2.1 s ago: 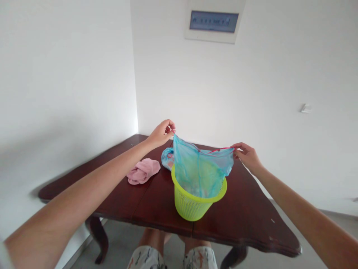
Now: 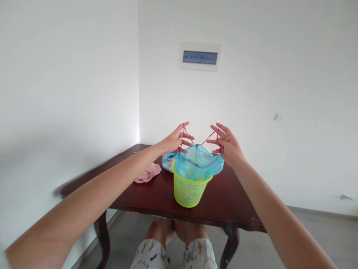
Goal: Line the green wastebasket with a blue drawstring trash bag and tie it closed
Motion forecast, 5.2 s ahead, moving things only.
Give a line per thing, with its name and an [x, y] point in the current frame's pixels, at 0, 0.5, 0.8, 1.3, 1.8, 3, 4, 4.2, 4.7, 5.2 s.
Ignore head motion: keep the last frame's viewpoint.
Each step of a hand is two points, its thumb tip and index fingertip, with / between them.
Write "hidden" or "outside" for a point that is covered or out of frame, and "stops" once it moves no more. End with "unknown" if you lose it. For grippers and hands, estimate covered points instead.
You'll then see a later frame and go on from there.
blue drawstring trash bag: [196, 163] [197, 159] [198, 157] [195, 164] [195, 163] [191, 173] [188, 180] [191, 181] stops
left hand: [186, 144]/[190, 123] [191, 126]/[190, 124] [187, 127]/[192, 125] [190, 124]/[194, 136] [203, 123]/[200, 114] [201, 139]/[204, 148] [187, 140]/[196, 167] [190, 139]/[193, 167] [196, 153]/[192, 166] [191, 175]/[201, 169]
right hand: [214, 140]/[215, 124] [217, 129]/[223, 114] [217, 126]/[229, 117] [212, 136]/[207, 135] [210, 129]/[207, 129] [196, 152]/[197, 159] [197, 169]/[194, 169] [201, 162]/[197, 159] [198, 161]/[200, 159] [205, 157]/[207, 163]

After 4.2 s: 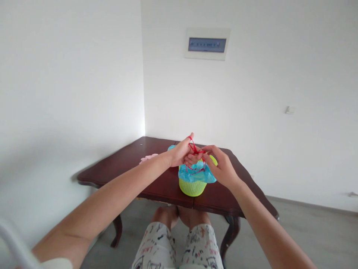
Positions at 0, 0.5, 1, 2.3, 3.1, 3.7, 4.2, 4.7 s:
blue drawstring trash bag: [196, 172] [196, 172] [197, 173] [197, 166] [198, 170] [199, 170] [199, 163] [198, 167]
left hand: [195, 132]/[197, 158] [200, 146]/[197, 158] [196, 166]/[206, 161] [203, 148]/[206, 157] [201, 146]/[208, 150] [199, 150]/[207, 154] [176, 134]/[188, 143] [195, 168]/[190, 170]
right hand: [205, 154]/[202, 151] [203, 153]/[204, 151] [210, 149]/[212, 155] [213, 162]/[212, 152] [203, 155]/[201, 163] [208, 153]/[202, 158] [225, 147]/[225, 162] [201, 161]/[205, 165]

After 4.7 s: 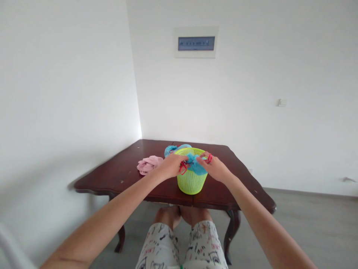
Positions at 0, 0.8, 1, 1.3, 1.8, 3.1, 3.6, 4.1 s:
blue drawstring trash bag: [195, 165] [220, 119] [212, 140] [206, 152] stops
pink cloth: [149, 165] [149, 165] [149, 165] [149, 165] [154, 160] hidden [176, 195] [198, 156]
left hand: [191, 166]/[186, 168] [170, 170]/[167, 160] [168, 179]/[167, 174] [167, 182]/[168, 178] [159, 166]/[153, 161] unknown
right hand: [196, 158]/[201, 162] [211, 123]/[214, 116] [206, 135]/[207, 134] [207, 142]/[211, 138] [219, 163]/[220, 162] unknown

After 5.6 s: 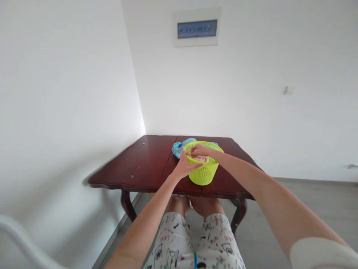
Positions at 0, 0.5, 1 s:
pink cloth: hidden [203, 138] [184, 144]
left hand: [202, 165]/[190, 156] [203, 159]/[192, 155] [193, 155]/[180, 137]

